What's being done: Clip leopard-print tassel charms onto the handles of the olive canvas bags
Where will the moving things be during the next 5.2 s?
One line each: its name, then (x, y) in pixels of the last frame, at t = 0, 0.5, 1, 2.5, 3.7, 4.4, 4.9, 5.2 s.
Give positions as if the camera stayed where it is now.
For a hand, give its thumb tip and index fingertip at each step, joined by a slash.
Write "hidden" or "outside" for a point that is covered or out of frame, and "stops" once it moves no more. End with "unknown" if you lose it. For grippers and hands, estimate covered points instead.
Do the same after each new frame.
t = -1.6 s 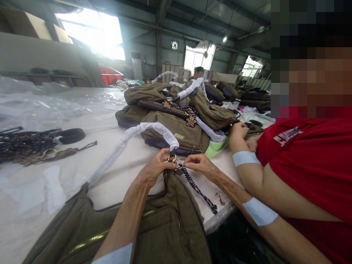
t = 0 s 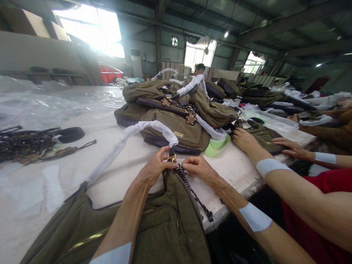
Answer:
leopard-print charm with braided cord: (187, 183) (188, 187) (188, 178) (178, 160) (179, 154) (176, 152) (178, 154) (178, 155)
left hand: (177, 165)/(174, 148) (178, 164)/(173, 149) (175, 159)/(172, 149) (172, 153)/(170, 153) (167, 149)/(165, 151) (168, 148)/(166, 147) (173, 150)/(169, 144) (174, 151)/(170, 145)
right hand: (182, 165)/(183, 168) (180, 171)/(179, 166) (177, 166)/(175, 166) (174, 156)/(174, 157) (181, 145)/(181, 145) (175, 140)/(175, 141) (176, 145)/(175, 146) (175, 147)/(175, 149)

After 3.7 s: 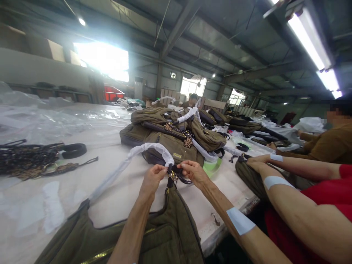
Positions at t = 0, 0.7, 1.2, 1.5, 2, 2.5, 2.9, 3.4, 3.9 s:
left hand: (170, 169)/(167, 170) (172, 167)/(169, 166) (176, 169)/(172, 164) (177, 170)/(173, 165) (176, 170)/(170, 164) (174, 169)/(169, 165) (173, 168)/(169, 163) (176, 169)/(174, 168) (176, 169)/(177, 171)
right hand: (182, 165)/(181, 166) (178, 161)/(177, 161) (179, 165)/(177, 166) (178, 166)/(176, 169) (177, 167)/(176, 171) (176, 167)/(174, 172) (175, 166)/(174, 169) (175, 166)/(177, 169) (178, 165)/(177, 167)

